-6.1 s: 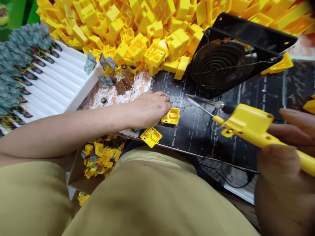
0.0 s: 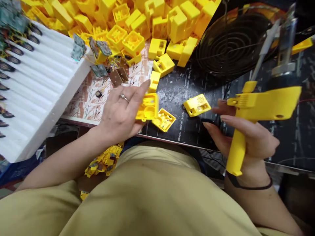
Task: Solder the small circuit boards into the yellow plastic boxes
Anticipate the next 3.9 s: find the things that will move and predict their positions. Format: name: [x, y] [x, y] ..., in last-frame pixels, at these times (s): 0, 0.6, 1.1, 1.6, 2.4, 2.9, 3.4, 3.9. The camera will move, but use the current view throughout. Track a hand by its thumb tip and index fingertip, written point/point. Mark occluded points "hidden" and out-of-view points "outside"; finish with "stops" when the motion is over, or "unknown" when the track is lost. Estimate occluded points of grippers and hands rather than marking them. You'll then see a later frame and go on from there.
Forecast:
yellow soldering gun: [258, 106] [238, 90] [231, 91] [210, 91] [182, 90] [170, 34] [172, 15] [155, 28]
yellow plastic box: [148, 107] [127, 107] [128, 106] [130, 110] [147, 117] [147, 123] stops
yellow plastic box: [197, 105] [206, 121] [191, 112] [185, 114] [178, 117] [186, 124] stops
yellow plastic box: [155, 81] [155, 81] [155, 81] [155, 81] [155, 81] [162, 82] [156, 93] [160, 104]
yellow plastic box: [164, 64] [164, 64] [164, 64] [164, 64] [164, 64] [164, 64] [162, 66] [152, 49]
left hand: [146, 116]/[151, 85] [163, 121]/[174, 109] [164, 125]/[173, 100] [137, 120]/[137, 102] [147, 126]/[147, 109] [143, 86]/[141, 86] [150, 93]/[156, 88] [137, 54]/[136, 45]
right hand: [203, 125]/[219, 116] [205, 124]/[204, 111] [185, 130]/[199, 108] unknown

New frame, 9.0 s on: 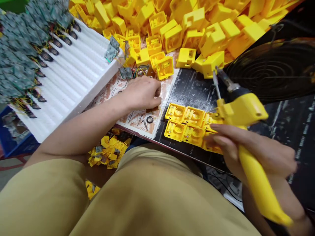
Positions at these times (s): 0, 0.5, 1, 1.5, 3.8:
yellow soldering gun: [241, 113] [195, 85] [231, 93] [233, 146] hidden
yellow plastic box: [212, 122] [221, 124] stops
small circuit board with wires: hidden hidden [145, 77] [145, 77] [156, 64]
left hand: [158, 98]/[155, 100] [161, 97]/[155, 96] [167, 106]/[168, 107] [167, 110]/[167, 111] [160, 20]/[154, 33]
right hand: [214, 136]/[212, 127] [170, 117]/[174, 104] [189, 124]/[197, 114] [238, 164]/[247, 145] unknown

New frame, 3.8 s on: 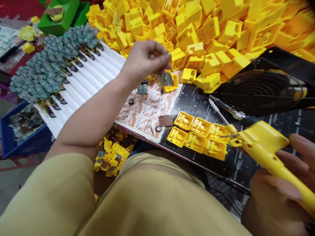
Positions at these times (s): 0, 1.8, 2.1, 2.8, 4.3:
yellow soldering gun: hidden [210, 169] [234, 175] [223, 166] [254, 138]
small circuit board with wires: [166, 79] hidden hidden hidden [157, 123]
small circuit board with wires: [143, 88] [143, 88] [143, 88] [143, 88] [147, 96]
left hand: [173, 50]/[167, 57] [166, 135]/[166, 136] [167, 134]/[167, 136] [171, 128]/[170, 129] [140, 105]/[139, 106]

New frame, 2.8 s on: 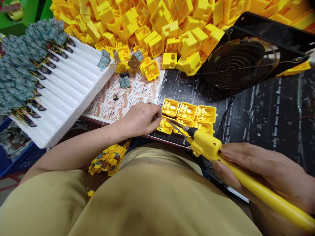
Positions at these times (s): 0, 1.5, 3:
yellow soldering gun: [206, 145] [232, 112] [242, 98]
small circuit board with wires: [125, 82] [129, 90] hidden
left hand: [157, 118]/[157, 119] [124, 100]/[123, 101] [193, 97]/[195, 103]
right hand: [213, 157]/[215, 151] [213, 132]/[208, 122] [188, 125]/[205, 119]

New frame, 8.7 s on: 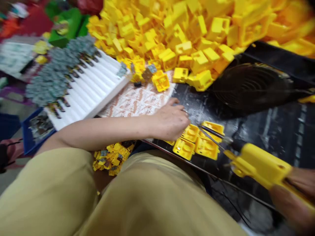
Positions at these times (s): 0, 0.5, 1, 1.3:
yellow soldering gun: hidden hidden [234, 135] [199, 119]
yellow plastic box: [190, 132] [190, 132] [190, 132] [185, 121]
left hand: [180, 128]/[175, 129] [162, 107]/[165, 112] [125, 57]/[124, 60] [157, 94]/[157, 94]

